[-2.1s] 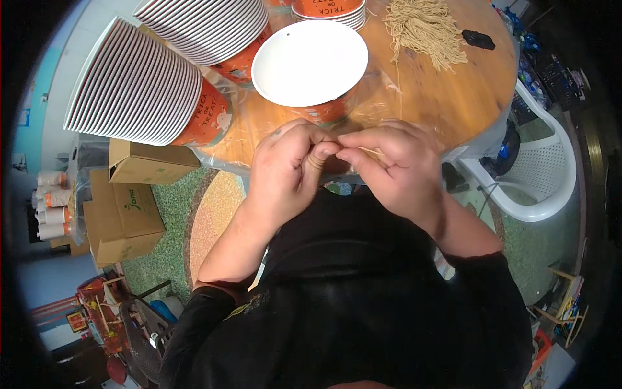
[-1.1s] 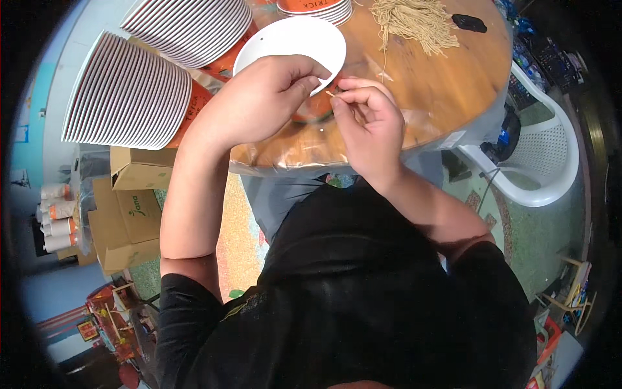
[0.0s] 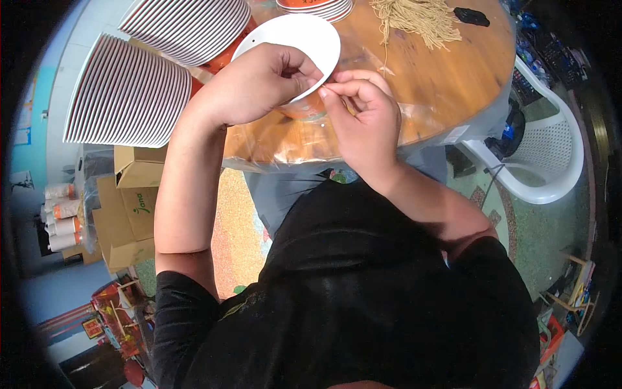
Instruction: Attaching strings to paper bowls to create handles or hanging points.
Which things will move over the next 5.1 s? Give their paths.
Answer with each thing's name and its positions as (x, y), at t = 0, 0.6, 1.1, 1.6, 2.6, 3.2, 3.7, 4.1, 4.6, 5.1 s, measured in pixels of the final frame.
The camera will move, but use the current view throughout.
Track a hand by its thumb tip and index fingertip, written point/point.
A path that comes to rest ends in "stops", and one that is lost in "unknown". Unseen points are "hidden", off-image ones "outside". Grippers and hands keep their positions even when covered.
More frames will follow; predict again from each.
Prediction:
tan string: (326, 88) (323, 83) (340, 91) (338, 83) (332, 76) (324, 61) (322, 64) (322, 67) (324, 71) (325, 74)
left hand: (313, 79)/(314, 80) (298, 51)/(289, 42) (320, 77)/(317, 80) (308, 62)/(308, 64) (325, 73)/(320, 74) (320, 63)/(318, 66) (317, 65)/(312, 55) (325, 83)/(317, 71) (318, 79)/(319, 70) (324, 80)/(323, 71)
right hand: (323, 91)/(332, 89) (320, 91)/(330, 93) (321, 93)/(327, 91) (348, 89)/(351, 88) (323, 54)/(329, 35) (327, 78)/(330, 69) (327, 67)/(327, 75) (331, 68)/(326, 79) stops

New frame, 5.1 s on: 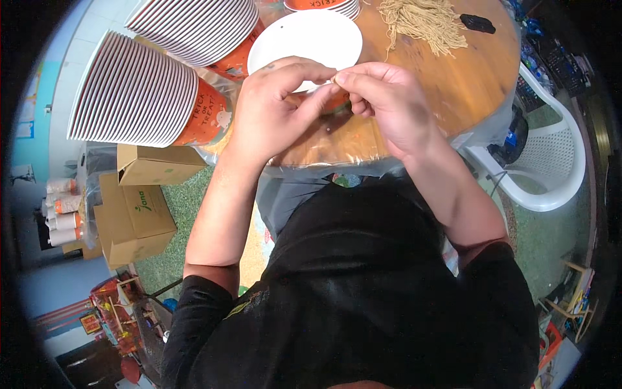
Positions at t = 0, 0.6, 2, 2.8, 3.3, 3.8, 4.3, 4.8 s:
tan string: (333, 80) (333, 74) (345, 71) (338, 59) (328, 69) stops
left hand: (332, 86)/(331, 76) (323, 79)/(321, 75) (333, 61)/(331, 62) (323, 54)/(326, 55) (319, 64)/(326, 50) (323, 66)/(327, 61) (324, 65)/(330, 47) (325, 68)/(326, 63)
right hand: (342, 76)/(332, 82) (350, 74)/(344, 66) (354, 86)/(351, 79) (336, 75)/(332, 76) (331, 68)/(325, 73) (334, 71)/(331, 73) (331, 69)/(326, 71) (338, 60)/(328, 66)

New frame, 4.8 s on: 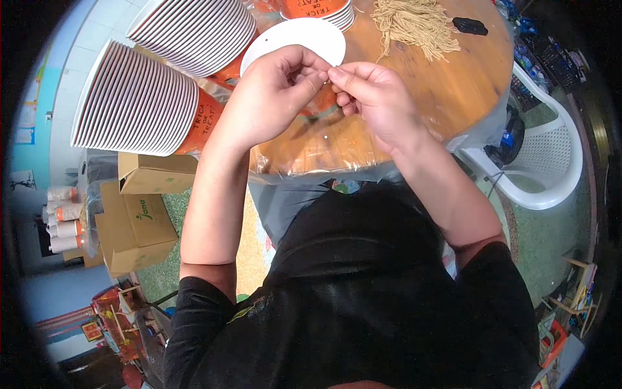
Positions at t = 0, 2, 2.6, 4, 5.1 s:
orange paper bowl with white interior: (294, 56) (295, 56) (308, 52) (280, 86) (277, 85)
tan string: (328, 77) (343, 99) (339, 116) (333, 58) (329, 88)
left hand: (321, 78)/(322, 73) (319, 68)/(316, 68) (334, 97)/(328, 90) (273, 134)/(276, 125) (337, 156)/(319, 124)
right hand: (333, 70)/(324, 76) (358, 112)/(363, 107) (350, 131)/(354, 135) (407, 57)/(380, 66) (379, 90)/(359, 106)

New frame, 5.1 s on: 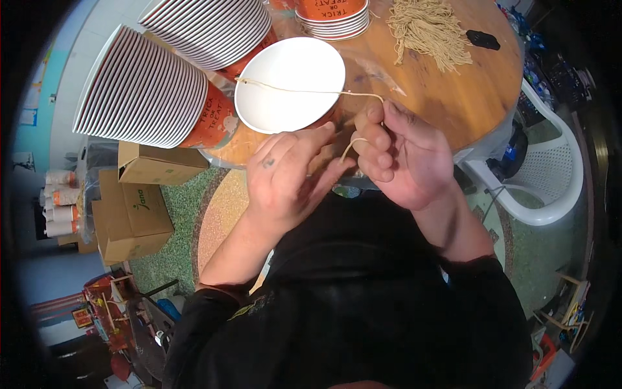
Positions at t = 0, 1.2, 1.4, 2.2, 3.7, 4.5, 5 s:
orange paper bowl with white interior: (290, 88) (290, 88) (293, 86) (295, 85) (292, 84) (296, 76) (296, 73)
tan string: (345, 92) (332, 103) (350, 60) (331, 115) (351, 85) (343, 78) (340, 86)
left hand: (346, 161)/(332, 128) (333, 146)/(317, 133) (335, 118)/(324, 99) (320, 110)/(327, 101) (324, 103)/(317, 103) (332, 96)/(329, 94) (331, 83)/(328, 89)
right hand: (394, 99)/(374, 114) (356, 123)/(354, 119) (430, 44)/(421, 45) (342, 128)/(347, 125) (362, 73)/(370, 64) (358, 64)/(358, 59) (345, 85)/(349, 79)

